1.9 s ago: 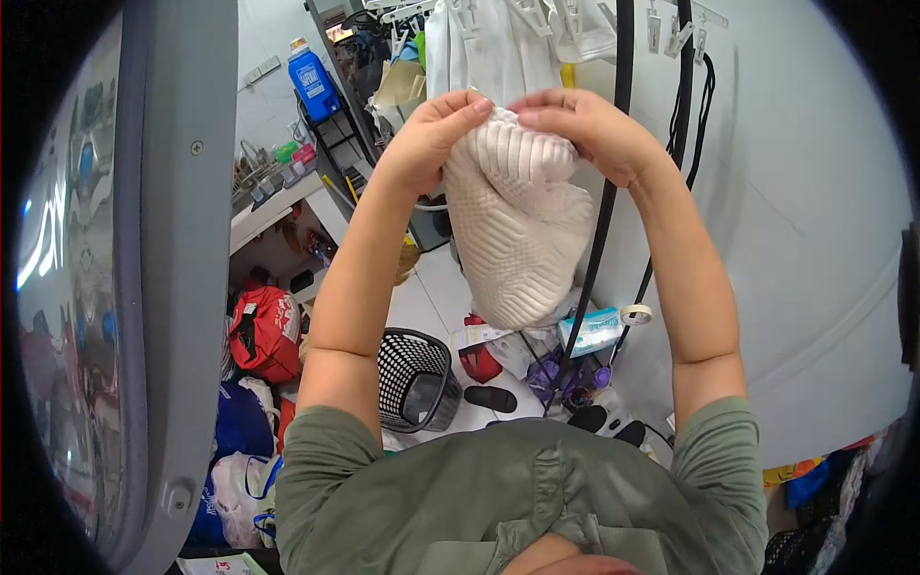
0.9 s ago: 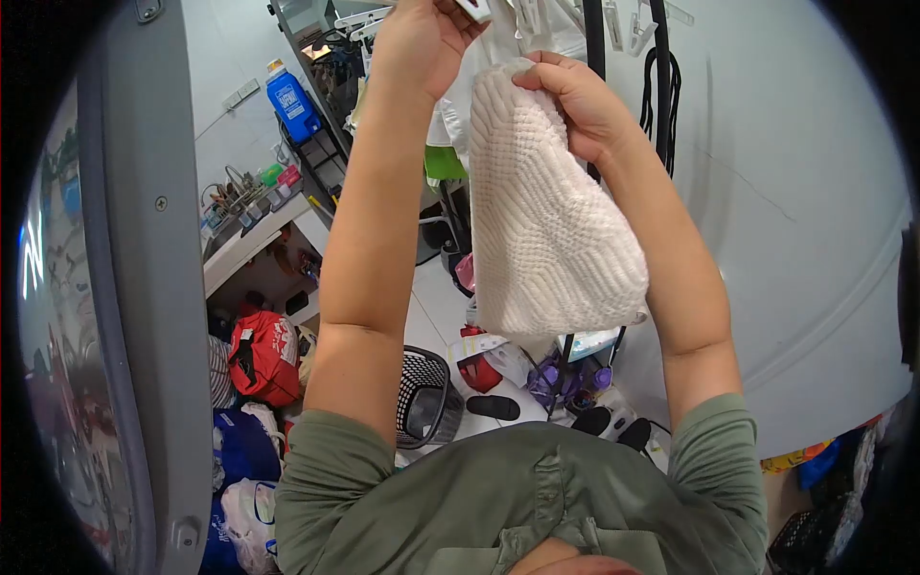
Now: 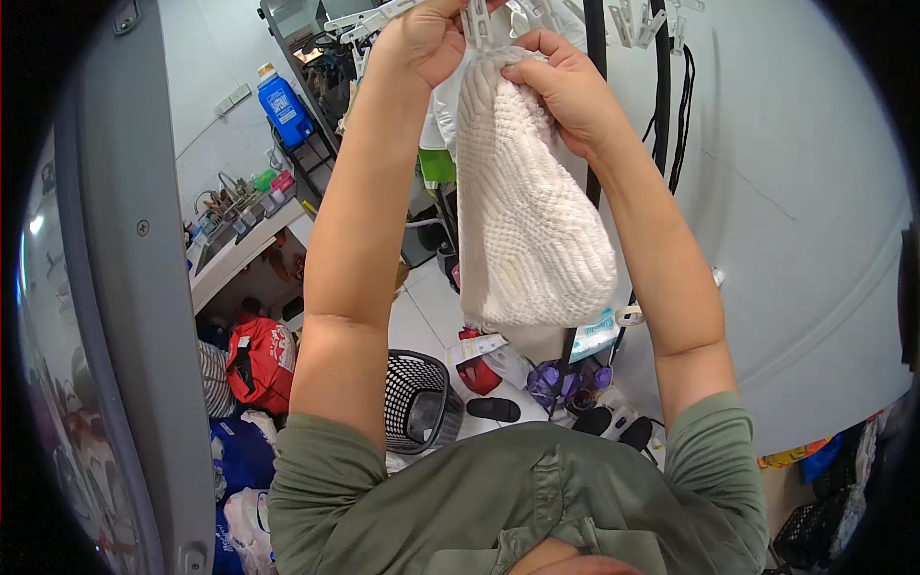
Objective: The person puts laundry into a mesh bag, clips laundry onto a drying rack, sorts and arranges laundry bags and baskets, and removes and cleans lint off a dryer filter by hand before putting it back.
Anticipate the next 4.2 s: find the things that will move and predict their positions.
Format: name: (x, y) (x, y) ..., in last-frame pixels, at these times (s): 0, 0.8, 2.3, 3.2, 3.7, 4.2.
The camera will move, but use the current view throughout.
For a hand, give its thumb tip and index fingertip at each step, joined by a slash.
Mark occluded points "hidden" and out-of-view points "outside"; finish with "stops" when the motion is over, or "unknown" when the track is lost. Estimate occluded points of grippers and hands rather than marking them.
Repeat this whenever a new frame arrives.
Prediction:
white knitted cloth: (528, 201) (529, 204) hidden outside hidden hidden
left hand: outside (479, 8)/(492, 2) outside unknown
right hand: (508, 70)/(502, 52) (536, 98)/(548, 66) outside outside outside unknown

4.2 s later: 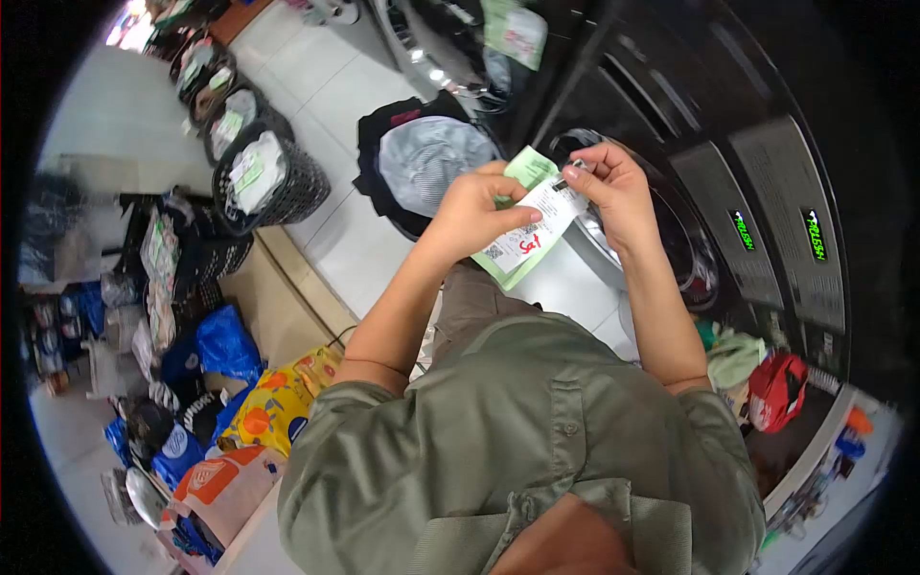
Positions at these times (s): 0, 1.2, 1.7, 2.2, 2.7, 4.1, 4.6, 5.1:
green paper laundry slip: (520, 216) (404, 181) (406, 166) (410, 152) (412, 153) hidden hidden hidden
white paper tag with red writing: (529, 227) (434, 131) (455, 98) (444, 144) (442, 141) (598, 235) outside outside
left hand: (535, 219)/(525, 207) (402, 164)/(398, 154) (399, 158)/(392, 147) (406, 144)/(376, 145) (400, 137)/(392, 130) (605, 210)/(603, 209) outside outside
right hand: (566, 171)/(576, 160) (434, 139)/(434, 139) (459, 100)/(459, 101) (459, 152)/(460, 143) (403, 101)/(408, 102) (595, 237)/(619, 241) outside outside

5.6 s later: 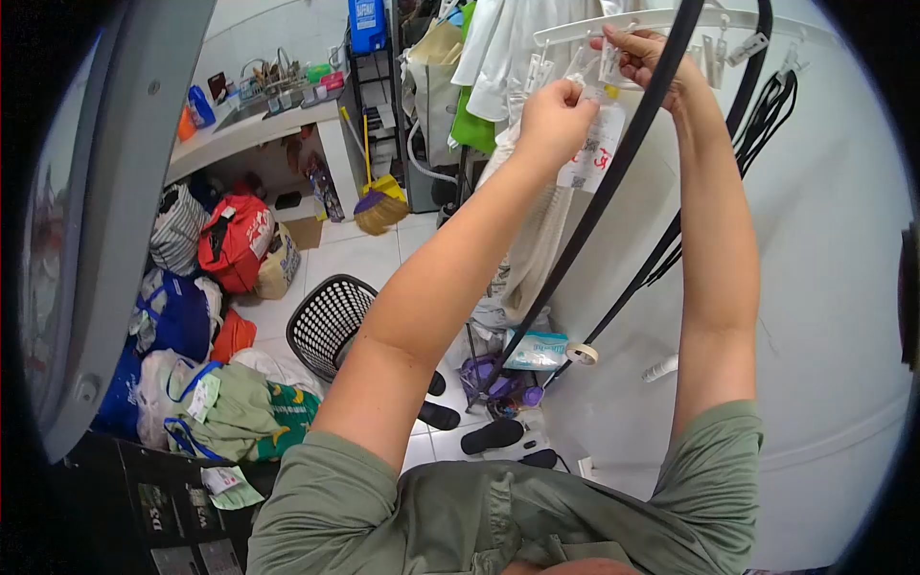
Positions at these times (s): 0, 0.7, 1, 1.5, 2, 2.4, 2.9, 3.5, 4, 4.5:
white paper tag with red writing: (592, 148) (606, 125) (523, 190) hidden hidden hidden hidden hidden hidden hidden
large blue IKEA bag: (698, 553) (698, 553) (698, 553) (698, 553) (698, 553) (698, 553) (698, 553) (698, 553) (701, 550) (739, 570)
white plastic clip hanger: (658, 29) (623, 26) hidden hidden hidden hidden hidden hidden hidden hidden
left hand: (593, 104)/(589, 105) (594, 81)/(566, 70) (414, 419)/(400, 399) outside outside outside outside (692, 574)/(686, 568) (695, 571)/(698, 559) outside/(747, 563)
right hand: (606, 28)/(603, 36) (617, 44)/(610, 45) (631, 252)/(659, 220) outside outside outside outside outside outside outside

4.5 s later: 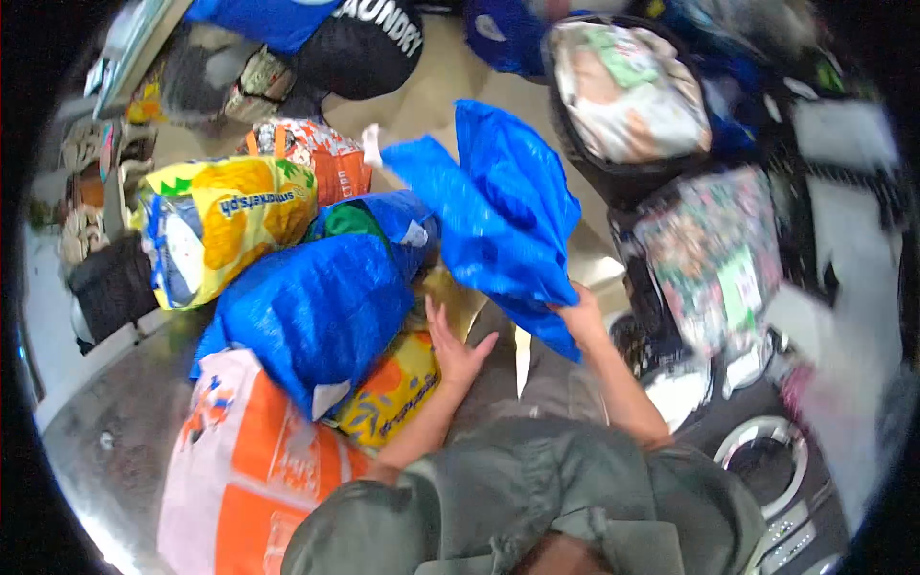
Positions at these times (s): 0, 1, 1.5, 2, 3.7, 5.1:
large blue IKEA bag: (500, 213) outside (694, 569) (792, 512) hidden (838, 526)
left hand: (496, 334)/(444, 303) outside (696, 567)/(692, 559) (804, 498)/(800, 483) unknown
right hand: (549, 302)/(553, 285) outside outside (790, 533)/(795, 531) unknown

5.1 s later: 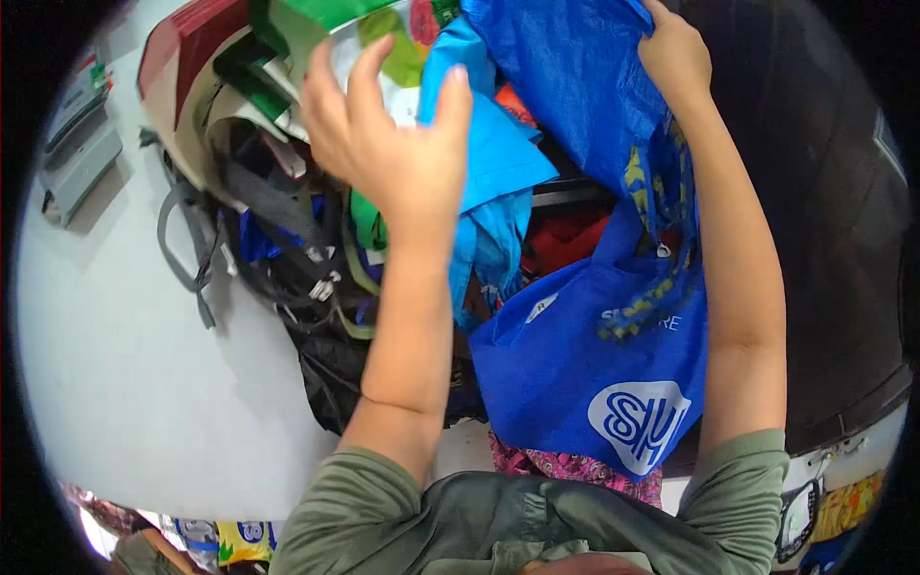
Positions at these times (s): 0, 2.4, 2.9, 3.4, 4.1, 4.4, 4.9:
large blue IKEA bag: (582, 79) (690, 17) stops
red and cream printed bag: (194, 79) hidden hidden (267, 178) (85, 327) (187, 186) outside
small blue SM Store bag: (273, 230) hidden (457, 76) (508, 24) (247, 227) (307, 116) (451, 296)
bunch of folded green and turquoise bags: (410, 86) hidden outside outside (497, 103) stops

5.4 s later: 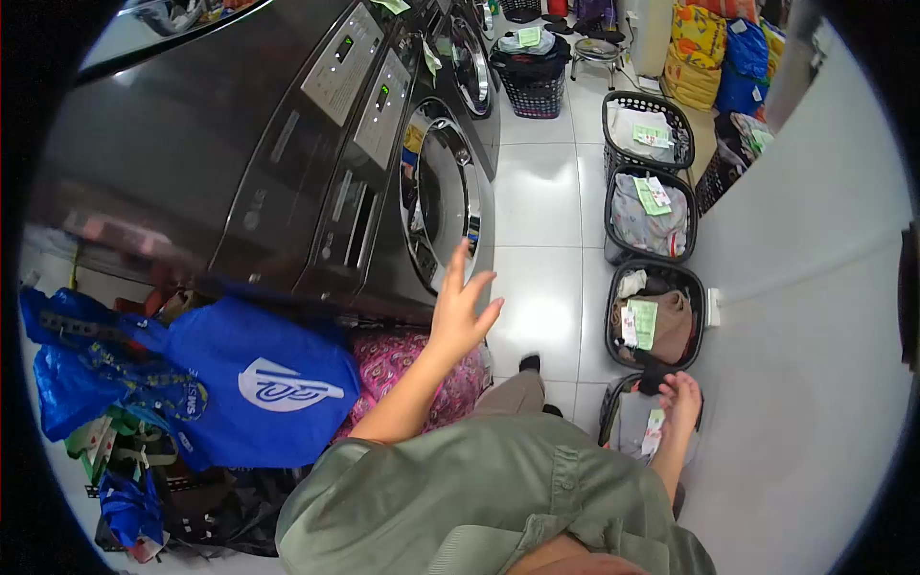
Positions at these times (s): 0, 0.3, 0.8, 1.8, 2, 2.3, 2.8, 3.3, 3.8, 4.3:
left hand: (499, 302)/(492, 277) (512, 211)/(508, 200) (546, 33)/(545, 29) outside (572, 7)/(569, 10) (565, 27)/(561, 31) (566, 33)/(563, 37) (566, 29)/(564, 33) (577, 26)/(573, 30) (623, 32)/(621, 33)
right hand: (681, 376)/(680, 374) (637, 257)/(635, 258) (633, 119)/(633, 121) (630, 25)/(632, 30) (638, 46)/(641, 50) (616, 39)/(623, 48) (612, 44)/(622, 53) (624, 48)/(628, 57) (643, 68)/(643, 76) (664, 66)/(666, 76)

